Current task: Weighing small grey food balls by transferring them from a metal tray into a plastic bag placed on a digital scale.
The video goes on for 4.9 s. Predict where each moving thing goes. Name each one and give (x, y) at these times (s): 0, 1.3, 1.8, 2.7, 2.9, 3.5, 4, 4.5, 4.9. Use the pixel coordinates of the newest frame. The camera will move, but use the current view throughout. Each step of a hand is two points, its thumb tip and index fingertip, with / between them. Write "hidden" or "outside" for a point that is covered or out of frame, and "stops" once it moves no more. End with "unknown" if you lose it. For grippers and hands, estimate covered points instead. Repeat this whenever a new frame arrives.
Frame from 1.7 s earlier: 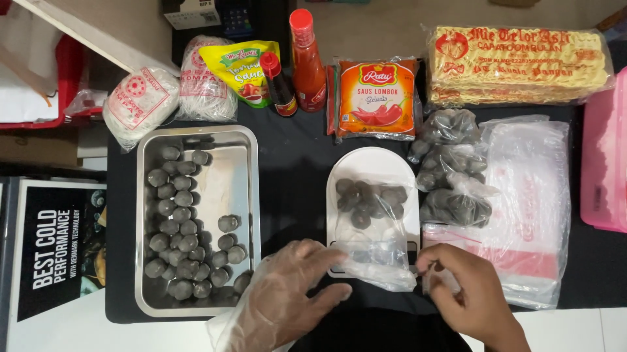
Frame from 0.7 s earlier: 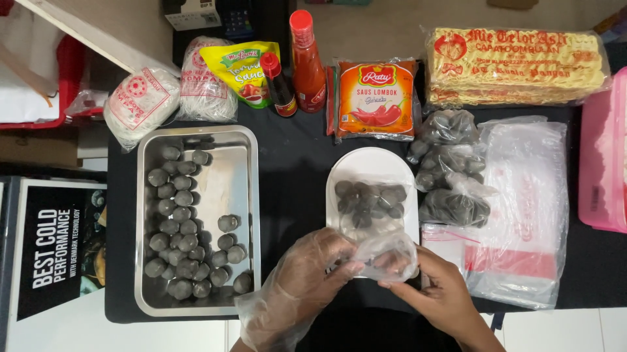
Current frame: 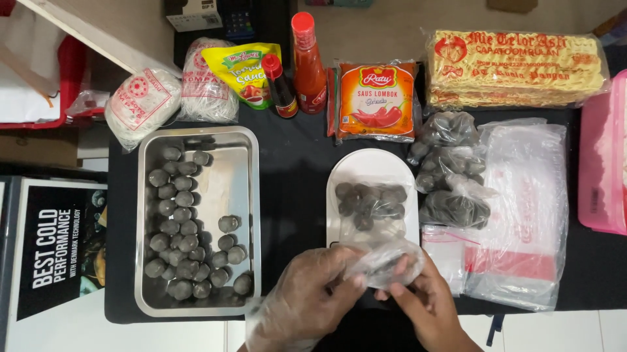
clear plastic bag of grey food balls: (373, 221) (373, 208) (373, 209) (372, 210) (371, 210) (371, 213) (371, 213) (373, 211) (374, 207)
left hand: (356, 272)/(366, 254) (361, 271)/(362, 251) (348, 266)/(343, 274) (351, 265)/(347, 266) (346, 256)/(355, 252) (367, 286)/(351, 279) (359, 280)/(334, 292) (384, 251)/(376, 213) (353, 249)/(373, 210)
right hand: (393, 284)/(395, 276) (417, 260)/(416, 259) (414, 267)/(424, 269) (408, 269)/(405, 260) (406, 267)/(404, 271) (412, 264)/(419, 267) (419, 262)/(421, 267) (416, 269)/(422, 281) (424, 275)/(432, 270)

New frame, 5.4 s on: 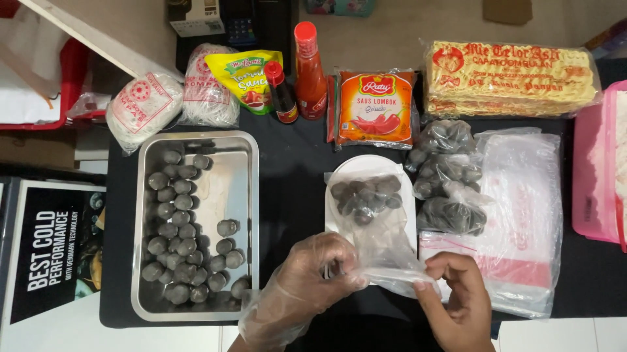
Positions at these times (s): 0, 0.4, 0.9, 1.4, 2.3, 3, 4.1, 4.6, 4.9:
left hand: (364, 276)/(345, 278) (359, 273)/(329, 299) (370, 259)/(372, 229) (349, 235)/(367, 222) (350, 266)/(360, 252) (364, 304)/(356, 296) (342, 268)/(363, 235) (359, 219)/(367, 198) (346, 262)/(353, 237)
right hand: (420, 279)/(430, 268) (409, 284)/(429, 275) (415, 277)/(413, 256) (376, 287)/(390, 289) (425, 270)/(424, 266) (413, 284)/(405, 273) (419, 279)/(412, 273) (415, 292)/(411, 294) (426, 284)/(428, 285)

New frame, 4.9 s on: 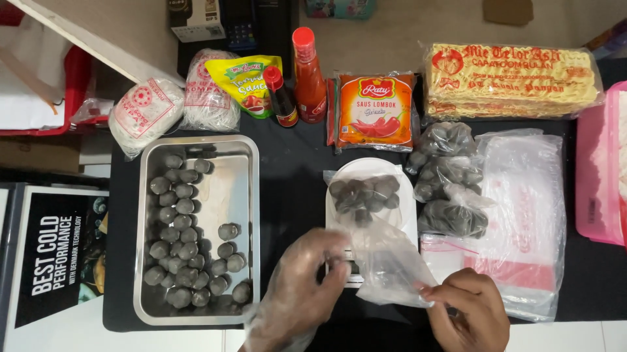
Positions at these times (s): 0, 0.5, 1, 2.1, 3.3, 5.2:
left hand: (346, 265)/(352, 241) (374, 296)/(366, 296) (372, 305)/(378, 272) (380, 312)/(374, 301) (368, 291)/(379, 270) (320, 313)/(324, 333)
right hand: (426, 287)/(428, 289) (420, 301)/(445, 291) (411, 299)/(425, 282) (398, 294)/(388, 286) (397, 300)/(407, 328) (430, 296)/(435, 298)

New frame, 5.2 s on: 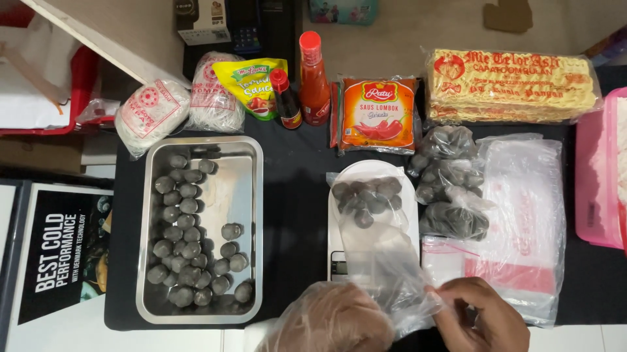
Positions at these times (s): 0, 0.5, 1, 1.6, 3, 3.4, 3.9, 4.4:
clear plastic bag of grey food balls: (375, 221) (377, 221) (380, 222) (415, 207) (377, 234) (381, 233) (384, 234) (374, 242)
left hand: (322, 310)/(326, 330) (372, 260)/(399, 255) (395, 287)/(408, 272) (373, 223)/(359, 219) (377, 276)/(374, 226) (354, 252)/(379, 232) (361, 258)/(377, 235) (377, 272)/(382, 256)
right hand: (431, 295)/(435, 297) (440, 319)/(478, 342) outside (399, 233)/(400, 216) (405, 218)/(392, 195) (412, 218)/(396, 191) (416, 218)/(405, 185) (400, 242)/(383, 202)

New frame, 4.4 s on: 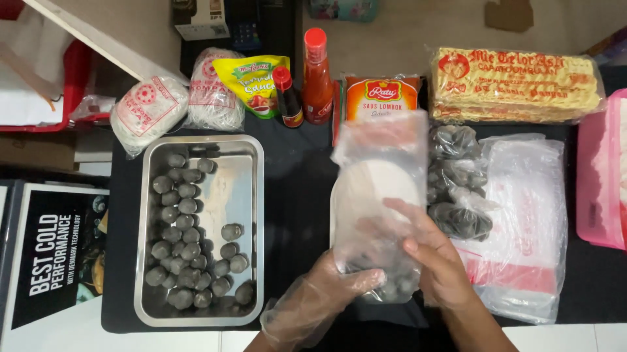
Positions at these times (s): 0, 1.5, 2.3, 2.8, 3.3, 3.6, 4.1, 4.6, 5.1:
clear plastic bag of grey food balls: (379, 244) (401, 276) (379, 249) (398, 241) (384, 254) (377, 254) (387, 251) (392, 263) (379, 255)
left hand: (382, 275)/(387, 259) (330, 193)/(318, 160) (374, 287)/(371, 260) (361, 294)/(343, 239) (377, 271)/(355, 256) (380, 292)/(360, 240) (385, 272)/(356, 247) (374, 277)/(366, 240) (383, 276)/(358, 262)
right hand: (405, 245)/(387, 203) (416, 253)/(381, 246) (502, 217)/(437, 159) (418, 210)/(380, 211) (416, 231)/(377, 202) (407, 249)/(384, 222) (419, 228)/(408, 197) (431, 208)/(413, 192) (424, 200)/(386, 191)

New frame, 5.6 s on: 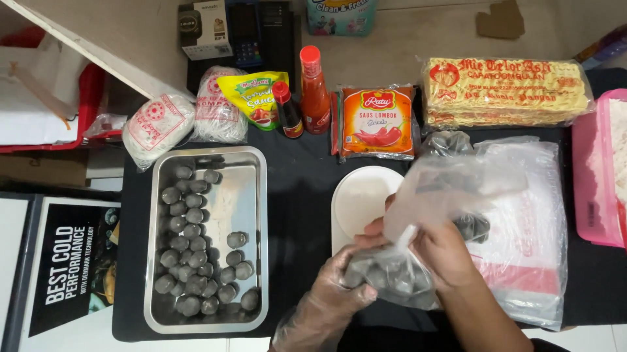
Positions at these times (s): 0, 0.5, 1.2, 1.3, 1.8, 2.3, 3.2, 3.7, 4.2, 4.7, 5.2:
clear plastic bag of grey food balls: (394, 264) (387, 264) (358, 256) (359, 257) (345, 258) (341, 257) (347, 264) (345, 259) (354, 258) (386, 245) (460, 192)
left hand: (373, 289)/(377, 246) (378, 268)/(373, 264) (336, 270)/(347, 238) (335, 266)/(349, 231) (319, 242)/(323, 210) (321, 248)/(326, 212) (327, 261)/(341, 219) (320, 253)/(326, 215) (324, 260)/(317, 229) (365, 260)/(344, 226) (370, 253)/(361, 221)
right hand: (419, 207)/(383, 213) (406, 195)/(375, 195) (417, 215)/(386, 206) (413, 213)/(390, 211) (433, 288)/(394, 282) (403, 253)/(420, 245) (387, 269)/(383, 216) (380, 263)/(392, 261) (376, 247)/(371, 242) (390, 273)/(398, 223) (482, 209)/(481, 167)

